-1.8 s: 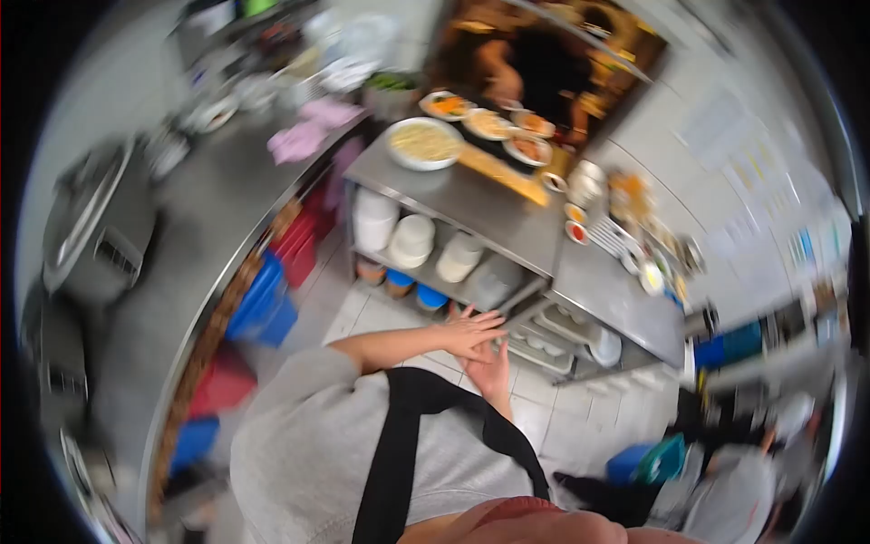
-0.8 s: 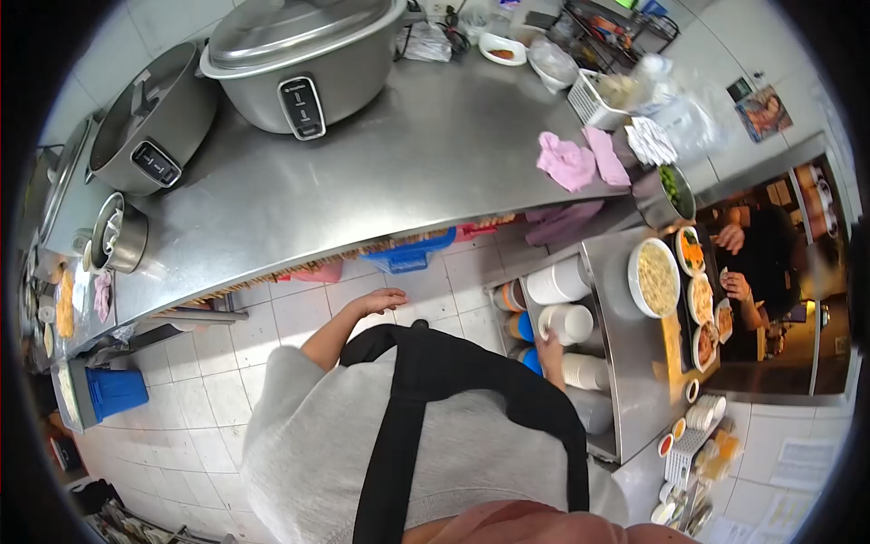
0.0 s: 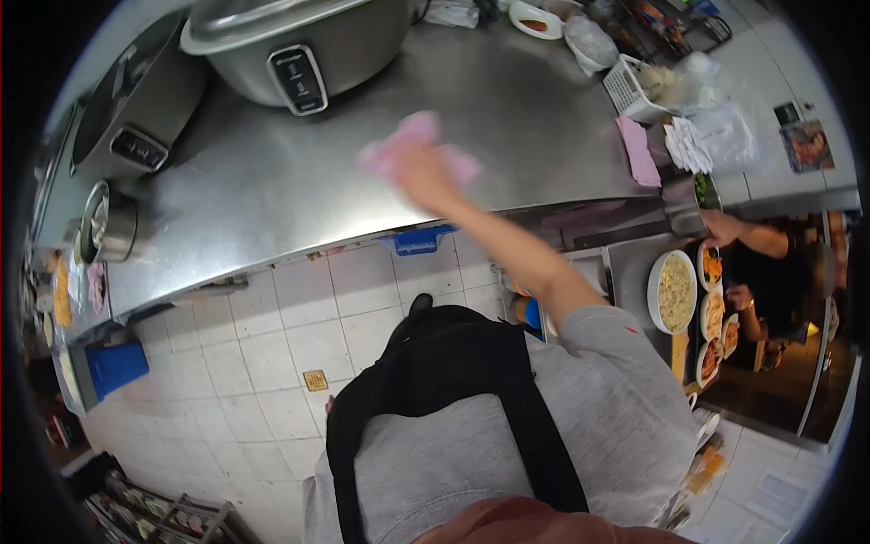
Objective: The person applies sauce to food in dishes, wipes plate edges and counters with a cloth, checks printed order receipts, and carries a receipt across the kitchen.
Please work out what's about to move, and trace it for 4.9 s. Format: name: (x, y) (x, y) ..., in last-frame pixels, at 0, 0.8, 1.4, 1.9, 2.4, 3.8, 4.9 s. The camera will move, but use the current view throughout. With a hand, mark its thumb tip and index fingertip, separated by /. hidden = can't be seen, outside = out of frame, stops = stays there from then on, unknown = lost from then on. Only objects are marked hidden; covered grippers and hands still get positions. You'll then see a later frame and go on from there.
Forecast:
crumpled pink cloth: (416, 152) (637, 368) (660, 420) (658, 418) (602, 496) (621, 503) (623, 501)
left hand: (330, 386)/(321, 389) (408, 295)/(410, 280) (475, 350)/(478, 333) (616, 405)/(614, 399) (642, 439)/(643, 436) (574, 422)/(579, 406) (460, 348)/(457, 338)
right hand: (403, 166)/(400, 154) (626, 378)/(640, 365) (673, 420)/(678, 419) (665, 398)/(674, 400) (610, 499)/(624, 496) (626, 497)/(640, 493) (630, 494)/(641, 494)

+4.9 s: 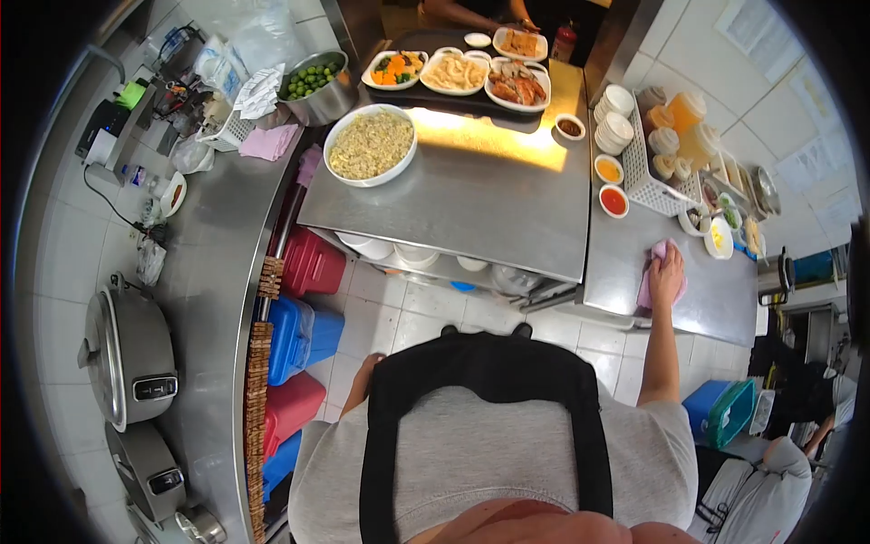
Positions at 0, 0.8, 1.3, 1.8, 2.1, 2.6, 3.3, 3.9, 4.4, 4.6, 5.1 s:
small empty white sauce dish: hidden hidden hidden hidden hidden hidden (612, 123) (554, 171) stops
left hand: (389, 362)/(386, 358) (380, 365)/(379, 362) (201, 490)/(195, 462) outside unknown
right hand: (659, 258)/(671, 241) (660, 260)/(671, 245) (658, 255)/(670, 241) (611, 170)/(617, 155) (607, 189)/(620, 173) (606, 203)/(627, 188) (609, 127)/(609, 131) (554, 191)/(556, 184) (623, 283)/(637, 267) (679, 296)/(692, 283) (694, 146)/(690, 143)

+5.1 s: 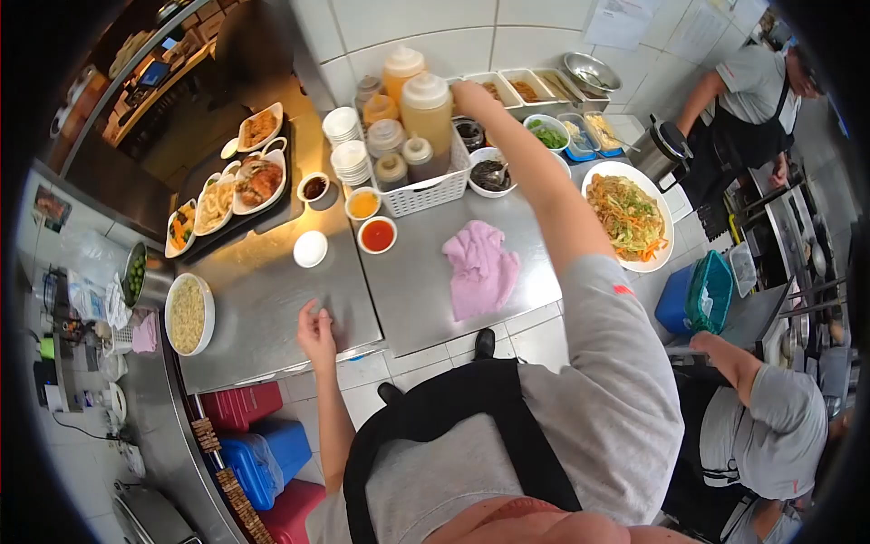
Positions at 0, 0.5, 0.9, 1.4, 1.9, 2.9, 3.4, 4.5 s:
white plate of stir-fried noodles: (627, 216) (627, 216) (627, 216) (627, 216) (627, 216) (627, 216) (627, 216) (592, 276)
left hand: (324, 311)/(317, 301) (322, 307)/(318, 302) (322, 308)/(318, 301) (320, 310)/(318, 302) (320, 310)/(318, 302) (324, 308)/(324, 304) (413, 275)/(415, 265) (549, 314)/(552, 275)
right hand: (454, 99)/(452, 97) (453, 86)/(453, 86) (594, 126)/(592, 126) (657, 174)/(655, 171) (626, 117)/(623, 112) (484, 88)/(483, 85) (638, 169)/(636, 167) (683, 296)/(670, 265)

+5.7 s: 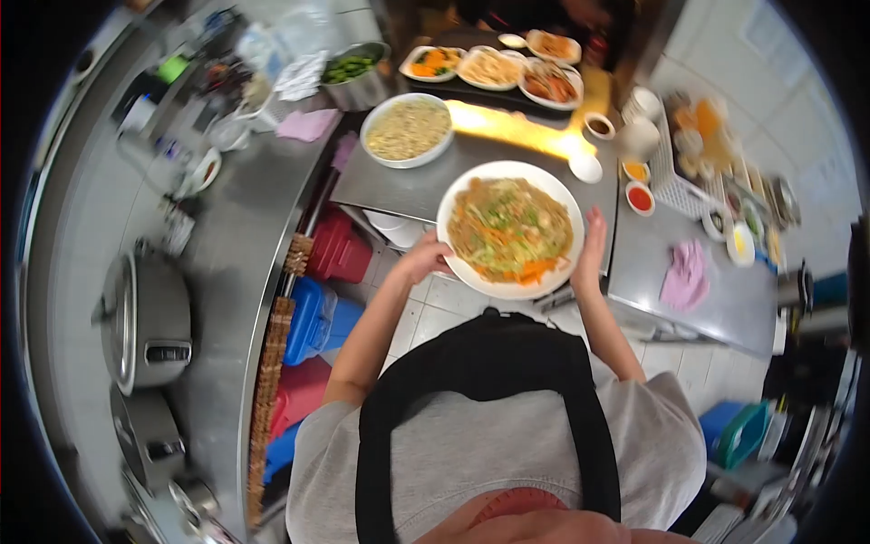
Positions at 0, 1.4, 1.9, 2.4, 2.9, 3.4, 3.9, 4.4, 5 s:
crumpled pink cloth: (685, 275) (685, 275) (685, 275) (685, 275) (685, 275) (685, 275) (685, 275) (685, 275) (654, 270)
white plate of stir-fried noodles: (510, 230) (491, 220) (464, 202) (458, 174) (532, 230) (524, 244) (513, 237) (500, 211) (502, 205)
left hand: (453, 252)/(460, 230) (362, 271)/(402, 199) (301, 302)/(340, 286) (312, 282)/(353, 262) (444, 240)/(465, 210) (449, 253)/(469, 221) (445, 249)/(459, 227) (446, 233)/(453, 215) (445, 220)/(454, 208)
right hand: (600, 221)/(595, 209) (702, 244)/(660, 207) unknown

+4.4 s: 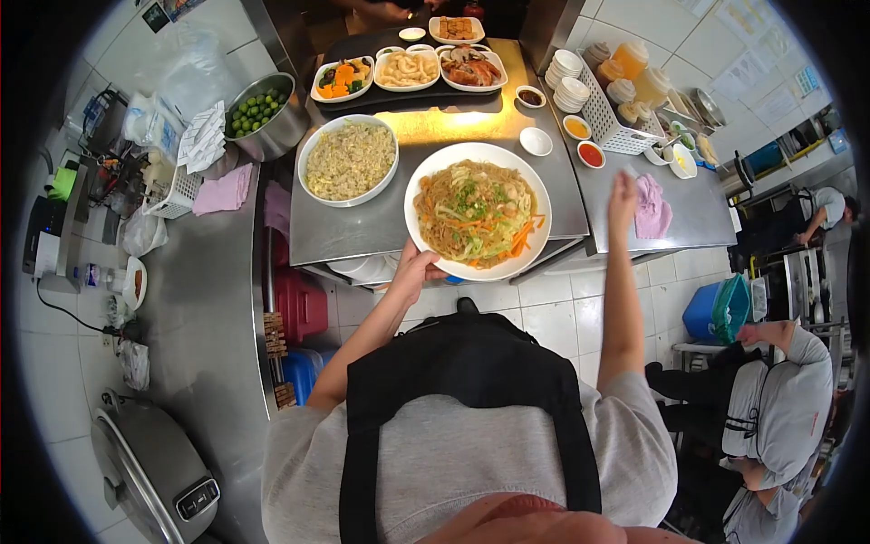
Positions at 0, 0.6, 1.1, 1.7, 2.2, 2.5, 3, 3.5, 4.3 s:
crumpled pink cloth: (651, 207) (623, 213) (596, 212) (572, 212) (573, 216) (574, 215) (573, 213) (571, 212) (572, 206)
left hand: (436, 255)/(431, 234) (430, 242)/(430, 225) (430, 243)/(429, 223) stops
right hand: (617, 178)/(622, 171) (627, 204)/(635, 205) (588, 180)/(594, 182) (530, 173)/(538, 171) (548, 191)/(547, 190) (576, 213)/(581, 203) (575, 212)/(583, 204) stops

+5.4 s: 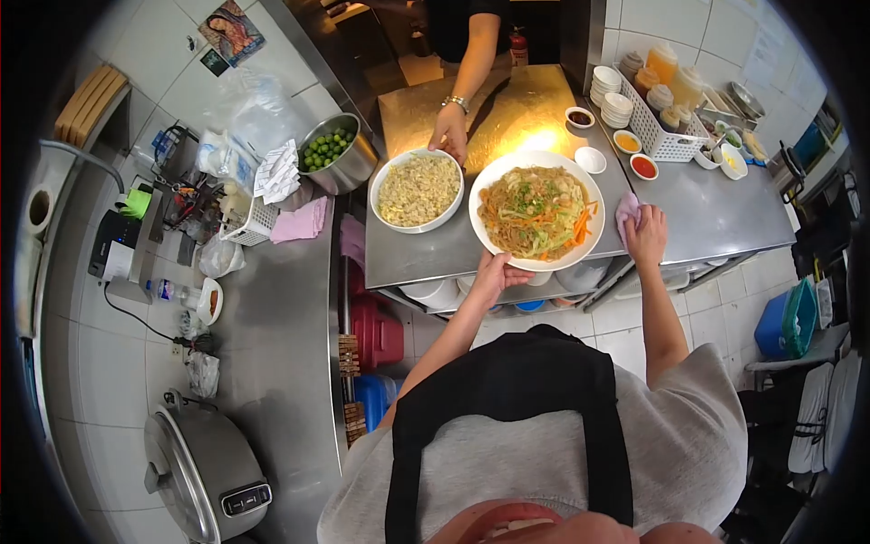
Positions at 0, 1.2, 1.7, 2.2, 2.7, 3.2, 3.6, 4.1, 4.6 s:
crumpled pink cloth: (629, 218) (624, 223) (629, 221) (627, 224) (628, 228) (691, 240) (717, 245) (712, 219) hidden
left hand: (508, 251)/(506, 240) (508, 252)/(505, 238) (507, 249)/(507, 239) (506, 250)/(503, 234) (508, 251)/(504, 236) (508, 251)/(504, 237) (507, 248)/(506, 235) (373, 293)/(383, 303) (306, 289)/(311, 294)
right hand: (632, 217)/(641, 208) (632, 218)/(640, 210) (631, 216)/(641, 209) (630, 218)/(640, 209) (632, 221)/(641, 214) (691, 228)/(700, 228) (707, 215)/(729, 204) (579, 96)/(578, 62) outside

